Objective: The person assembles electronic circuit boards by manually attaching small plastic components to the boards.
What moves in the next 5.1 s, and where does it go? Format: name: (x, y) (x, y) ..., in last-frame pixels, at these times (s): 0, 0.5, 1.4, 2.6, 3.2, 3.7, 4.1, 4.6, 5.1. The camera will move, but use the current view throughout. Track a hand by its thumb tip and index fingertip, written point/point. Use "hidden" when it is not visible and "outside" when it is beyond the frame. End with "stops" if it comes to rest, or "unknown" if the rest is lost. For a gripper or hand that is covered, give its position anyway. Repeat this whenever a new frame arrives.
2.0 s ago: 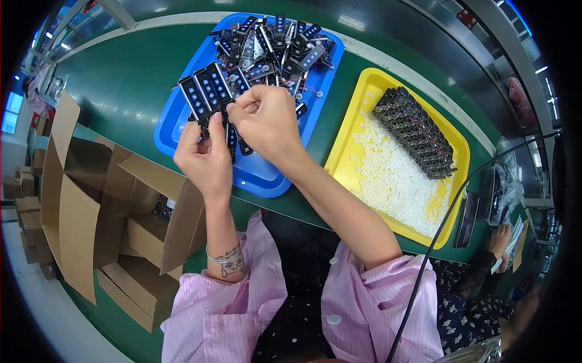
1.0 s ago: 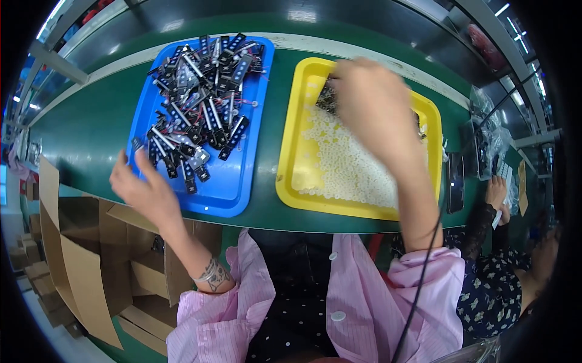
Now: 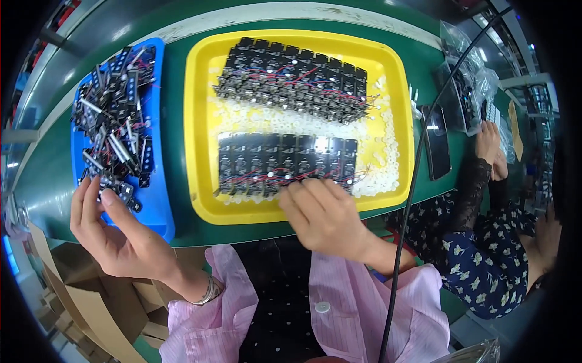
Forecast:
small white plastic cap: hidden hidden (359, 172) (357, 178) (351, 180) (387, 173) (384, 170) (370, 170) (356, 176)
left hand: (102, 193)/(91, 180) (336, 191)/(348, 179) (345, 186)/(354, 177) (346, 197)/(353, 179) (340, 195)/(347, 180) (343, 188)/(352, 173) (339, 188)/(353, 174) (343, 188)/(352, 172) (344, 187)/(347, 179)
right hand: (294, 216)/(289, 195) (382, 182)/(380, 170) (363, 177)/(368, 163) (362, 186)/(363, 177) (366, 190)/(366, 172) (382, 174)/(388, 170) (380, 178)/(382, 164) (371, 176)/(373, 166) (359, 178)/(361, 169)

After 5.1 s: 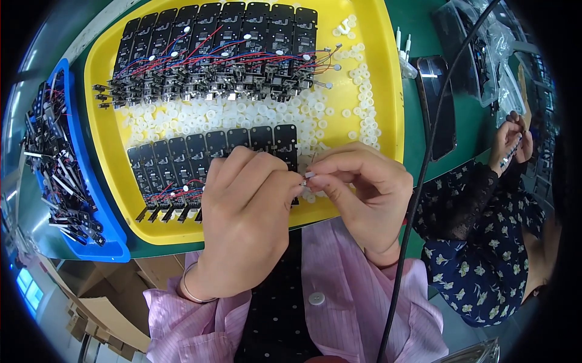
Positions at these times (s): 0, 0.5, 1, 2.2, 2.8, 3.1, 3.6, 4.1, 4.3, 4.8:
black circuit board panel with wires: (213, 170) (216, 171) (218, 168) (217, 153) (212, 157) (210, 159) (214, 160) (212, 162) (216, 163) (215, 166)
small white plastic cap: (309, 175) (308, 188) hidden (326, 135) stops
small white plastic cap: hidden hidden hidden (361, 162) (287, 164) (284, 173) (286, 176) (291, 177) (287, 184) (296, 184)
left hand: (289, 193)/(290, 186) (298, 194)/(292, 190) (295, 197)/(300, 185) (275, 171)/(280, 157) (258, 184)/(262, 156) (264, 188)/(253, 147) (266, 188)/(259, 151) (268, 189)/(264, 165) (267, 190)/(257, 153) (272, 193)/(273, 164)
right hand: (316, 176)/(315, 166) (318, 184)/(316, 178) (338, 183)/(329, 174) (360, 169)/(367, 159) (296, 173)/(293, 162) (296, 170)/(286, 152) (302, 183)/(291, 165) (308, 176)/(291, 165) (310, 180)/(289, 174) (302, 195)/(289, 180)

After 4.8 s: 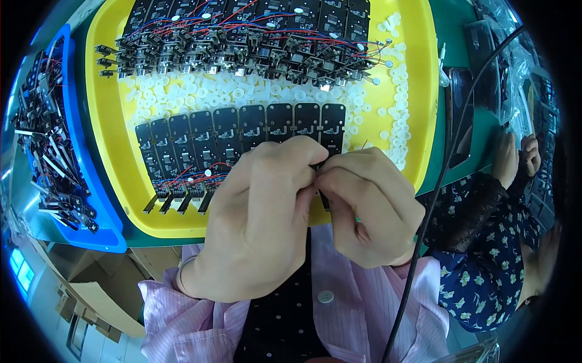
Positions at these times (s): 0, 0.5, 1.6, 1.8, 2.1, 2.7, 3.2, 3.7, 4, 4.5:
black circuit board panel with wires: (239, 151) (242, 163) (239, 150) (240, 149) (241, 148) (244, 156) (248, 154) (246, 151) stops
small white plastic cap: hidden hidden (298, 162) (299, 165) (301, 168) (307, 176) (312, 182) stops
left hand: (299, 186)/(314, 154) (282, 197)/(295, 187) (285, 173)/(286, 147) (285, 172)/(283, 145) (283, 177)/(285, 147) (291, 195)/(298, 171) (278, 177)/(287, 160) (274, 179)/(283, 165) (273, 179)/(278, 168) (264, 173)/(272, 165)
right hand: (330, 190)/(324, 173) (364, 182)/(366, 160) (318, 168)/(311, 158) (322, 166)/(309, 156) (329, 176)/(305, 149) (338, 164)/(321, 144) (376, 164)/(371, 145) (378, 161)/(380, 146) (374, 162)/(375, 143) (390, 167)/(390, 146)

